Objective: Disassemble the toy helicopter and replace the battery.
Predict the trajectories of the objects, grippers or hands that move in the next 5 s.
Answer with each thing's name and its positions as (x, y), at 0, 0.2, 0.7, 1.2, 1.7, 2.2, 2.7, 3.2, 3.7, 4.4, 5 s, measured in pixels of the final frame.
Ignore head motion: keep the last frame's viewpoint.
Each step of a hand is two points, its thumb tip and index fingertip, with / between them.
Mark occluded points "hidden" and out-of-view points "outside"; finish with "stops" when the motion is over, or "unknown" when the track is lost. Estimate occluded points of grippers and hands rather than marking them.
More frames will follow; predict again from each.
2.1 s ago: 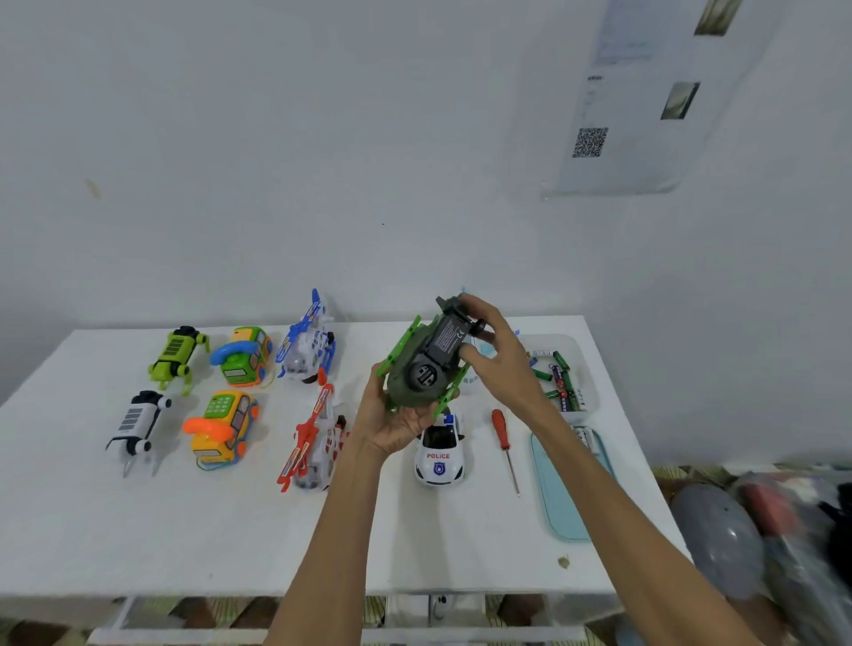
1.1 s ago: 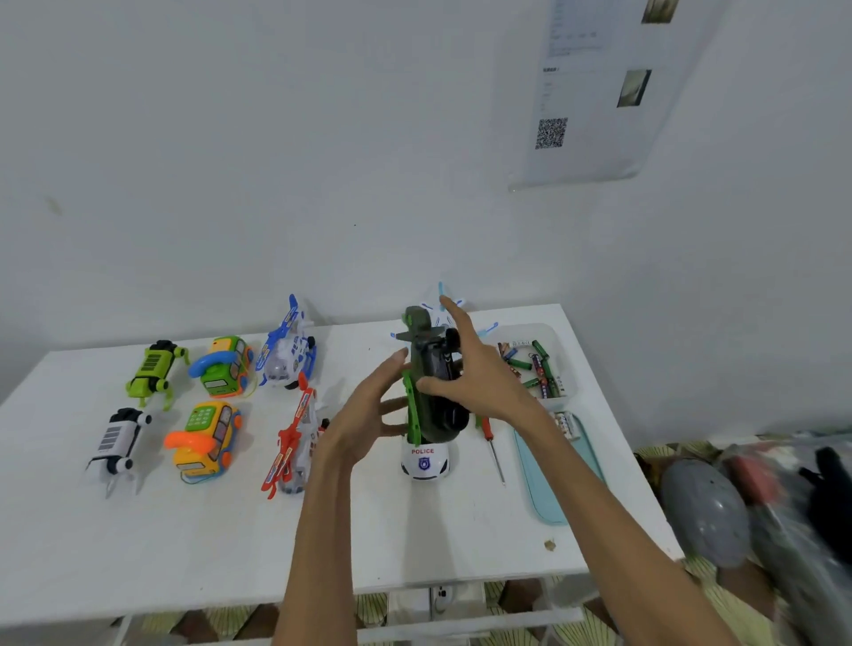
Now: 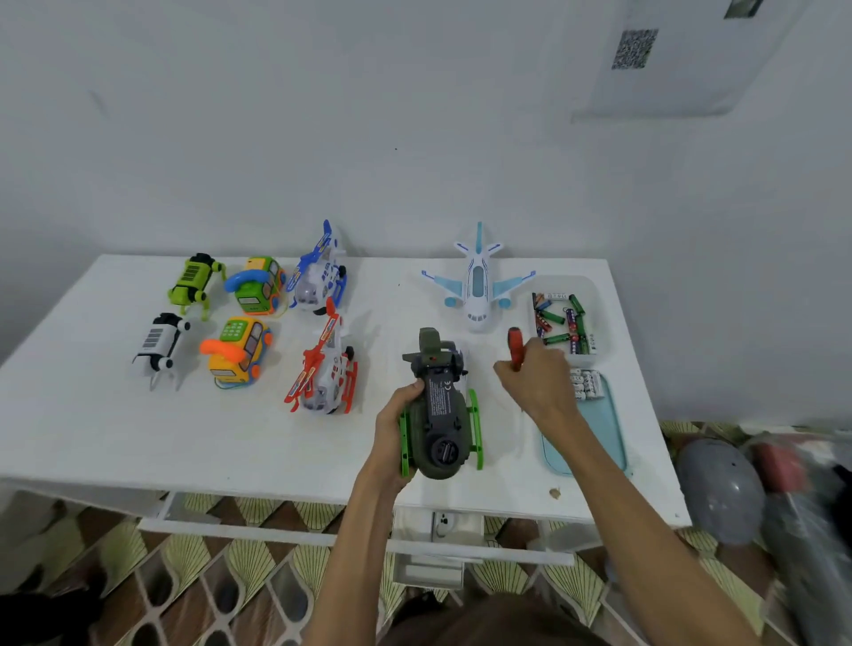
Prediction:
dark green toy helicopter: (438, 416) (434, 401) (408, 377) (408, 381) (411, 381) (395, 380) (390, 381) (390, 380) (398, 381) (409, 382) (408, 385)
red-handled screwdriver: (516, 354) (525, 326) (475, 338) (474, 339) (481, 337) (458, 339) (458, 344) (465, 348) (463, 366) (475, 336) (465, 337)
left hand: (424, 387)/(452, 393) (418, 373)/(448, 377) (389, 355)/(425, 360) (399, 353)/(414, 358) (403, 355)/(419, 363) (395, 357)/(400, 365) (381, 357)/(392, 362) (380, 354)/(392, 360) (392, 355)/(401, 362) (396, 354)/(422, 359) (398, 357)/(421, 364)
right hand: (508, 362)/(525, 363) (505, 332)/(519, 327) (455, 338)/(471, 337) (461, 340)/(474, 344) (467, 337)/(479, 341) (465, 307)/(463, 344) (468, 326)/(478, 323) (458, 345)/(471, 316) (454, 371)/(450, 361) (466, 338)/(473, 314) (457, 337)/(465, 335)

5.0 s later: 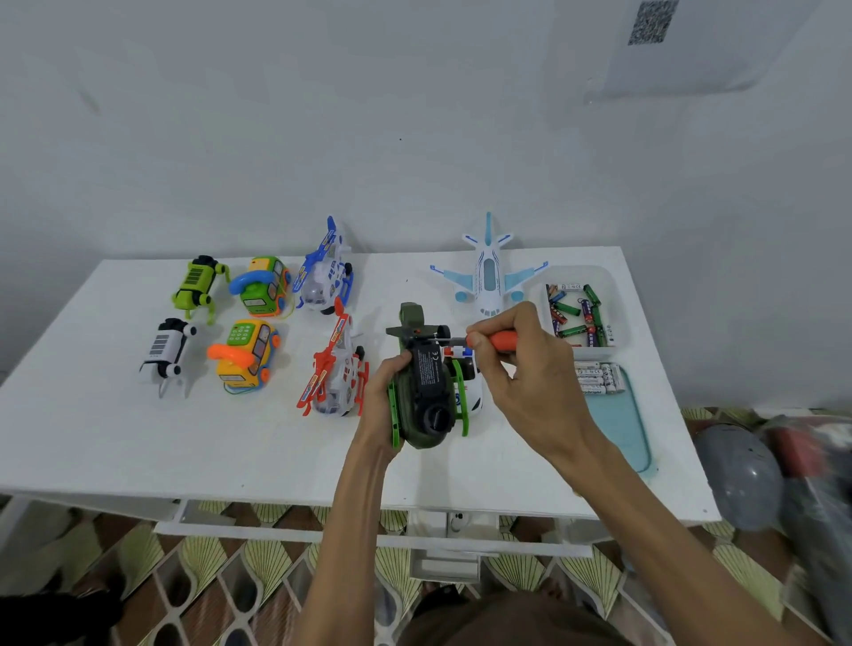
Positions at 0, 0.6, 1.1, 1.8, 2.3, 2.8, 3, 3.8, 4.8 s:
dark green toy helicopter: (425, 386) (429, 400) (435, 408) (430, 387) (416, 366) (420, 361) (421, 360) (418, 364) (436, 379)
red-handled screwdriver: (491, 341) (474, 269) (472, 280) (458, 331) (464, 355) (486, 283) (480, 298) (466, 356) (489, 312)
left hand: (413, 358)/(437, 364) (419, 370)/(448, 376) (428, 376)/(456, 381) (415, 349)/(448, 350) (406, 328)/(436, 336) (407, 332)/(434, 336) (408, 331)/(436, 336) (410, 333)/(435, 341) (425, 347)/(456, 351)
right hand: (478, 337)/(486, 335) (469, 261)/(472, 238) (463, 272)/(465, 253) (425, 346)/(429, 336) (440, 390)/(435, 372) (477, 276)/(483, 273) (475, 292)/(476, 289) (453, 364)/(451, 342) (482, 305)/(484, 299)

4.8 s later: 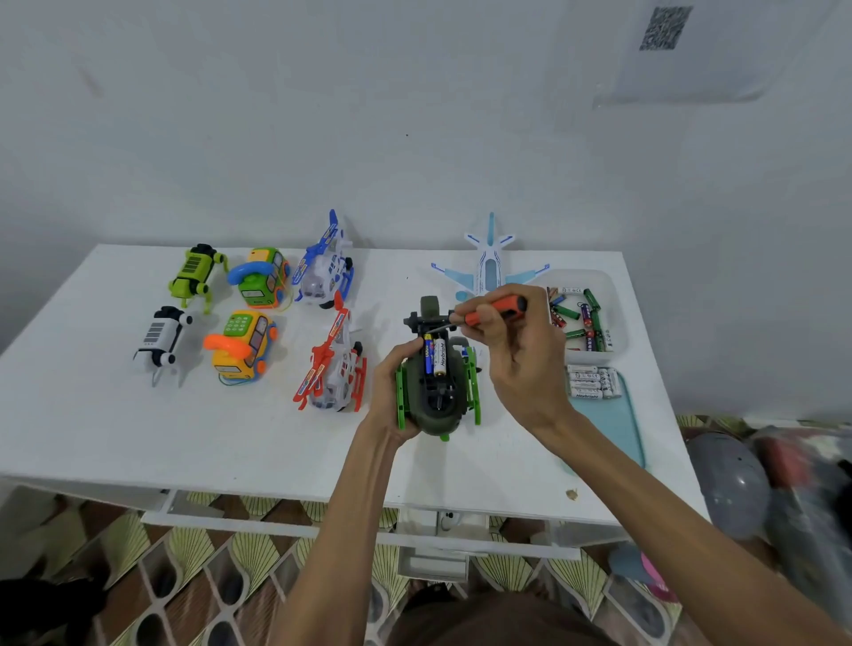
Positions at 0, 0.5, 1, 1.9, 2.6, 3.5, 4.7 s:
dark green toy helicopter: (435, 377) (441, 379) (438, 367) (492, 379) (505, 388) (503, 389) (515, 382)
red-handled screwdriver: (493, 312) (486, 320) (478, 328) (601, 386) (612, 299) (551, 316) (539, 333)
white battery: (441, 356) (441, 356) (444, 350) (584, 400) stops
blue battery: (430, 356) (430, 356) (430, 356) (430, 356) (430, 356) (430, 356) (527, 363)
left hand: (425, 345)/(456, 350) (429, 346)/(459, 350) (428, 341)/(454, 343) (487, 347)/(498, 353) (500, 359)/(524, 367) (499, 360)/(523, 368) (506, 362)/(532, 364)
right hand: (487, 305)/(489, 299) (477, 318)/(483, 308) (436, 343)/(483, 353) (586, 409)/(600, 399) (598, 299)/(608, 298) (532, 312)/(541, 312) (513, 352)/(533, 366)

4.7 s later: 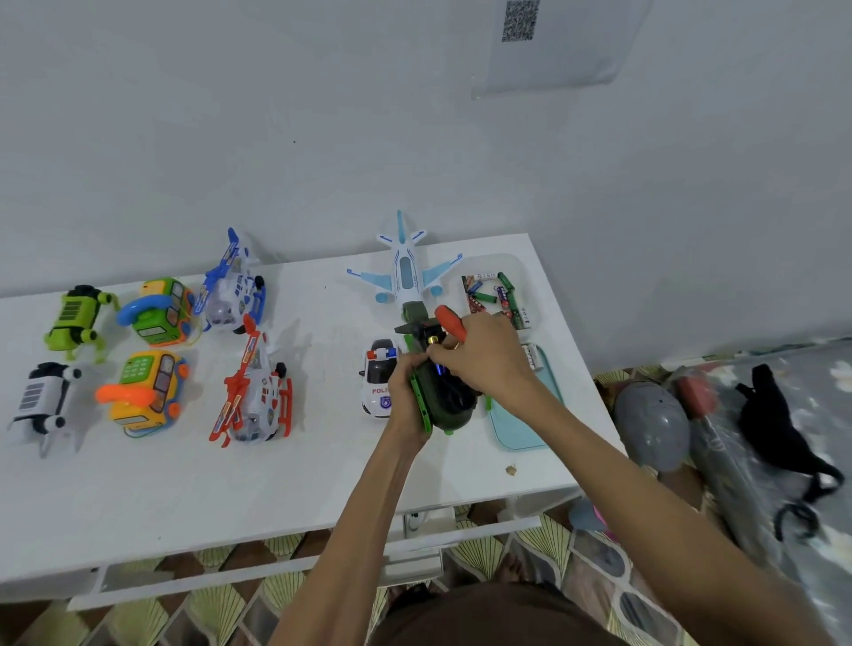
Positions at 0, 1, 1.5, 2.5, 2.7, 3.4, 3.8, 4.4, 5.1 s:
dark green toy helicopter: (438, 376) (455, 395) (453, 387) (452, 381) (452, 387) (452, 385) (458, 399) (444, 381) (447, 382)
red-handled screwdriver: (451, 324) (553, 368) (566, 298) (482, 297) (488, 289) (487, 296) (499, 281) (458, 339) (470, 335)
blue battery: (438, 357) (542, 390) (532, 389) stops
blue battery: hidden (454, 371) (454, 371) (454, 371) (454, 371) (454, 371) (454, 371) (442, 359) (451, 360)
left hand: (427, 357)/(451, 355) (441, 372)/(470, 374) (438, 367)/(466, 368) (437, 359)/(468, 364) (439, 364)/(467, 369) (440, 362)/(468, 368) (447, 376)/(477, 381) (431, 357)/(458, 362) (433, 357)/(461, 360)
right hand: (430, 346)/(452, 357) (531, 378)/(551, 388) (537, 299)/(553, 320) (464, 296)/(479, 309) (470, 287)/(483, 305) (467, 295)/(477, 304) (490, 270)/(490, 297) (440, 345)/(446, 349) (444, 348)/(450, 337)

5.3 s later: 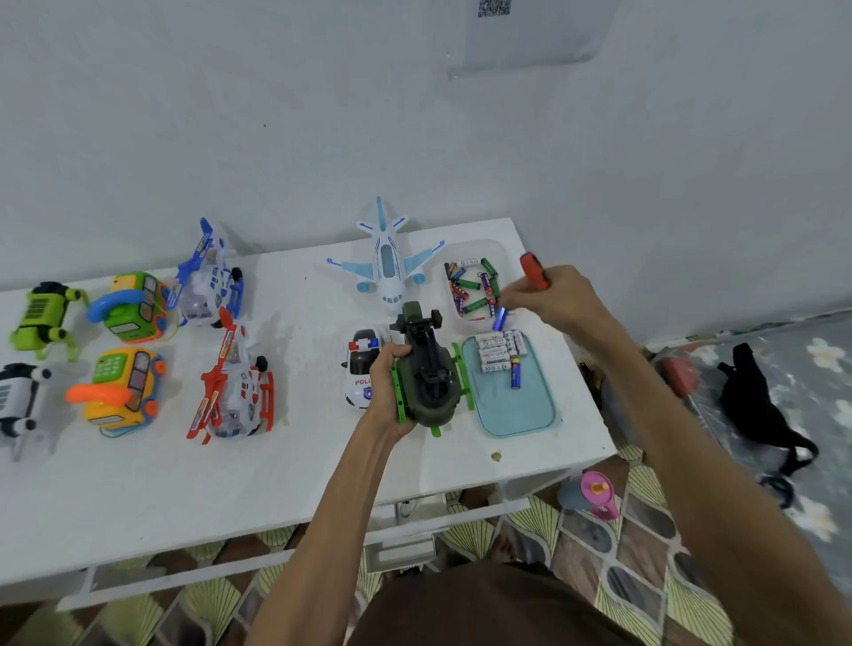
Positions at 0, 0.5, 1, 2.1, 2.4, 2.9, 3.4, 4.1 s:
dark green toy helicopter: (427, 373) (442, 376) (437, 373) (393, 370) (403, 357) (410, 339) stops
red-handled screwdriver: (535, 274) (539, 336) (529, 292) (448, 357) stops
blue battery: (501, 318) (528, 374) (525, 368) stops
green battery: hidden hidden hidden (467, 284) (467, 284) (469, 285) (439, 264) (406, 306)
left hand: (411, 349)/(438, 351) (428, 352)/(457, 356) (423, 351)/(450, 353) (376, 347)/(407, 339) (386, 334)/(415, 330) (396, 317)/(423, 313) (398, 308)/(428, 310) (399, 308)/(425, 312)
right hand: (502, 298)/(504, 295) (522, 365)/(545, 360) (506, 293)/(522, 316) (448, 335)/(460, 335) (480, 295)/(475, 299) (477, 291)/(472, 288) (447, 259)/(441, 255) (399, 295)/(413, 287)

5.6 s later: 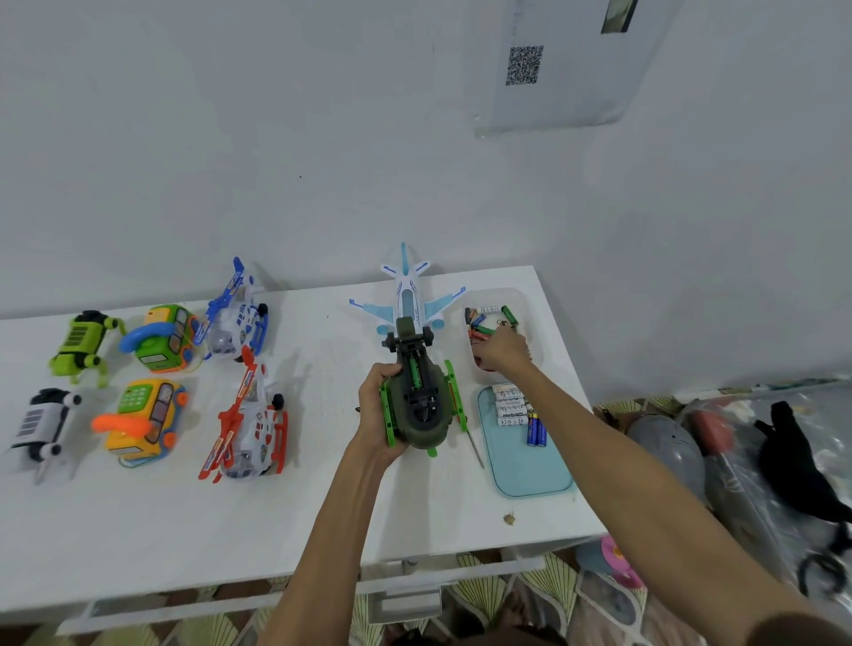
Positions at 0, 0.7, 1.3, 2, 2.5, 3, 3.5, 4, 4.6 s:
dark blue and red battery: (479, 337) (458, 318) (419, 369) (416, 376) (404, 370) stops
red battery: hidden hidden hidden hidden (475, 334) (475, 334) (478, 332) (459, 325) (423, 362)
right hand: (477, 348)/(485, 354) (464, 328)/(458, 312) (417, 352)/(421, 343) (417, 365)/(425, 384) (493, 335)/(493, 349) (471, 341)/(464, 322) (483, 337)/(490, 343) (470, 323)/(442, 315) (422, 362)/(424, 354)

